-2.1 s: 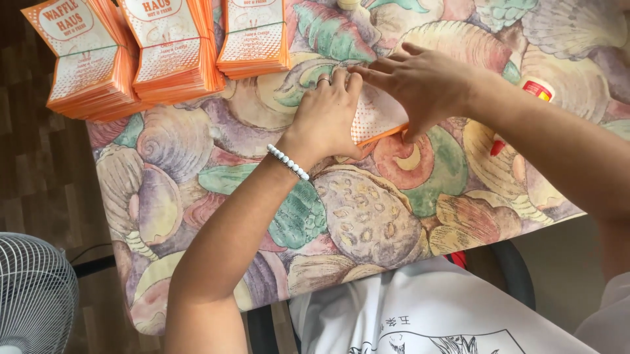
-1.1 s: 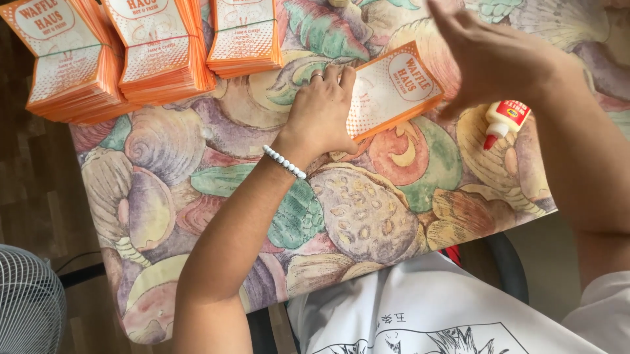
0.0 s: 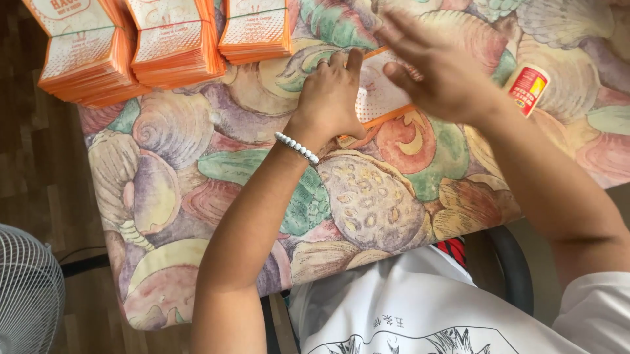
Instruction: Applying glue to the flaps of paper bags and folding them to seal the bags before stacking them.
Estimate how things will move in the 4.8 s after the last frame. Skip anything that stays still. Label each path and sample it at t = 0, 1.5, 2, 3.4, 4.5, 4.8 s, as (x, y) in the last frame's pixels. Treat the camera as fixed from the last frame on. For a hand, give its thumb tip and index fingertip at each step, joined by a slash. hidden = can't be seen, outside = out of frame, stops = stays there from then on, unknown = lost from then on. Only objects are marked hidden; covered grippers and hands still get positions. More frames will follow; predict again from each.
stack of orange Waffle Haus paper bags: (376, 90) (369, 90) (378, 97) (355, 32) (364, 39) (366, 37)
left hand: (361, 137)/(356, 56) (365, 103)/(348, 62) (370, 105)/(355, 63) (346, 57)/(327, 33) (351, 37)/outside (340, 10)/(346, 24)
right hand: (387, 72)/(380, 20) (373, 106)/(356, 65) (376, 80)/(357, 50) (387, 70)/(375, 12) outside outside

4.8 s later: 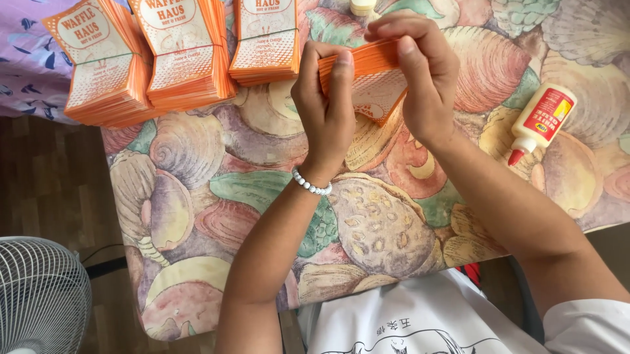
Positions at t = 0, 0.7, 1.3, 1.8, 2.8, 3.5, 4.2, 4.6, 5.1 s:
stack of orange Waffle Haus paper bags: (370, 79) (370, 82) (369, 82) (370, 78) (362, 77) (354, 77) (358, 80) (365, 70) (387, 61)
left hand: (343, 55)/(350, 66) (359, 70)/(359, 40) (354, 75)/(345, 53) (353, 64)/(345, 50) (339, 88)/(336, 80) (342, 88)/(334, 91) (353, 97)/(343, 81) (353, 117)/(350, 93) (345, 109)/(341, 86)
right hand: (405, 38)/(379, 32) (385, 65)/(391, 33) (386, 64)/(396, 36) (394, 73)/(391, 49) (385, 83)/(387, 66) (369, 85)/(365, 67) (385, 82)/(367, 68) (389, 83)/(370, 71) (407, 64)/(388, 42)

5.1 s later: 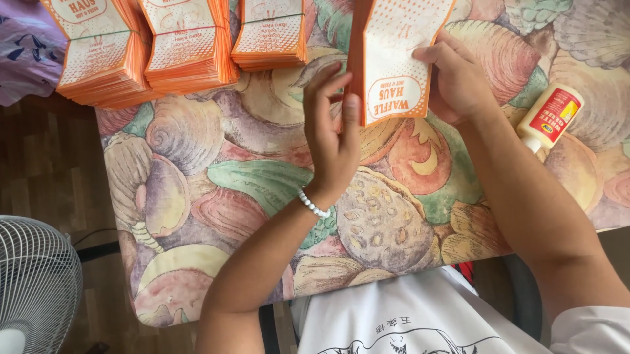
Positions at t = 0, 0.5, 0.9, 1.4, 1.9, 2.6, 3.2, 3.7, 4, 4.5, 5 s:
stack of orange Waffle Haus paper bags: (396, 51) (386, 61) (375, 63) (364, 64) (380, 59) (374, 67) (386, 69) (386, 78) (388, 56) (383, 61) (387, 69)
left hand: (352, 98)/(349, 74) (405, 124)/(366, 75) (393, 113)/(363, 78) (354, 87)/(339, 86) (357, 90)/(352, 82) (353, 85)/(353, 84) (348, 91)/(347, 30) (363, 97)/(374, 90) (319, 81)/(297, 16) (375, 92)/(352, 78) (366, 85)/(346, 98)
right hand: (417, 55)/(398, 32) (402, 64)/(376, 64) (393, 69)/(370, 72) (391, 79)/(380, 42) (385, 72)/(370, 68) (395, 80)/(378, 58) (406, 73)/(382, 56) (403, 82)/(382, 70) (406, 68)/(402, 36) (388, 101)/(387, 75) (397, 97)/(402, 88)

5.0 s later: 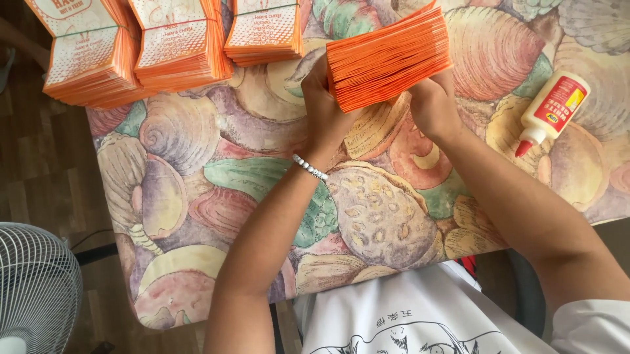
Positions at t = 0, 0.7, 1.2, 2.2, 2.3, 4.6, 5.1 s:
stack of orange Waffle Haus paper bags: (386, 61) (374, 57) (379, 65) (384, 67) (335, 74) (375, 77) (340, 47)
stack of orange Waffle Haus paper bags: (264, 25) (264, 25) (264, 25) (264, 25) (264, 25) outside outside
thin green tie string: (266, 9) (266, 9) (266, 9) (266, 9) (266, 9) hidden (425, 19)
left hand: (365, 79)/(345, 93) (374, 73)/(368, 66) (352, 73)/(346, 57) (372, 86)/(353, 97) (324, 86)/(317, 85) (391, 78)/(378, 35) (346, 51)/(337, 17)
right hand: (397, 90)/(402, 81) (387, 78)/(381, 65) (392, 84)/(390, 66) (393, 87)/(381, 65) (402, 82)/(381, 44) outside (438, 21)/(433, 18)

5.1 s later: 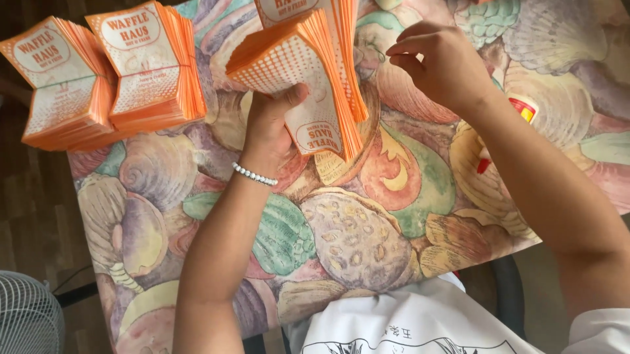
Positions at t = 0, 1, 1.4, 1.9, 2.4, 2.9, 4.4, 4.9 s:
stack of orange Waffle Haus paper bags: (300, 87) (285, 135) (292, 153) (291, 130) (341, 119) (336, 115) (266, 123) (287, 107)
stack of orange Waffle Haus paper bags: (323, 29) (294, 51) (303, 74) (298, 39) (350, 56) (330, 42) (303, 54) (303, 54)
small bottle with white cap: hidden (334, 13) (334, 13) (334, 13) hidden hidden (306, 83) (303, 78)
left hand: (305, 91)/(297, 59) (283, 136)/(283, 120) (296, 159)/(292, 133) (297, 131)/(286, 110) (338, 131)/(331, 120) (339, 132)/(331, 118) (264, 118)/(259, 106) (286, 99)/(288, 91)
right hand: (391, 56)/(387, 54) (491, 281)/(512, 271) (489, 264)/(496, 236) (491, 277)/(517, 254) (378, 73)/(376, 49) (370, 65)/(350, 57) (314, 90)/(318, 77) (337, 60)/(351, 48)

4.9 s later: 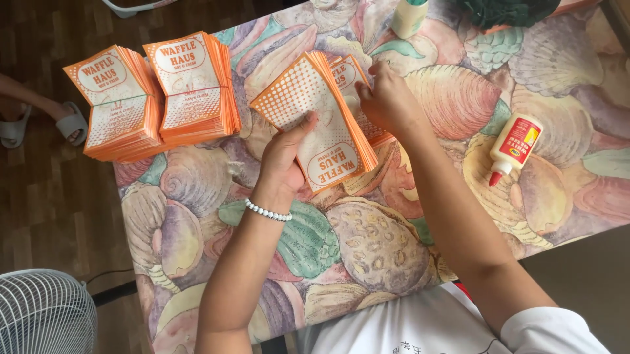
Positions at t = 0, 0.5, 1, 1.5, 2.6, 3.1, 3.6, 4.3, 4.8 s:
stack of orange Waffle Haus paper bags: (315, 123) (313, 120) (297, 105) (306, 104) (350, 77) (338, 81) (310, 133) (336, 163) (338, 167)
left hand: (316, 116)/(316, 108) (313, 115)/(312, 109) (294, 99)/(293, 91) (310, 100)/(307, 96) (357, 71)/(348, 63) (345, 79)/(338, 70) (319, 140)/(301, 118) (349, 175)/(335, 138) (352, 178)/(341, 143)
right hand: (359, 80)/(370, 70) (364, 88)/(365, 95) (354, 65)/(354, 65) (353, 65)/(353, 67) (360, 55)/(361, 52) (394, 72)/(382, 60) (384, 65)/(377, 65) (352, 157)/(342, 149) (353, 172)/(348, 142)

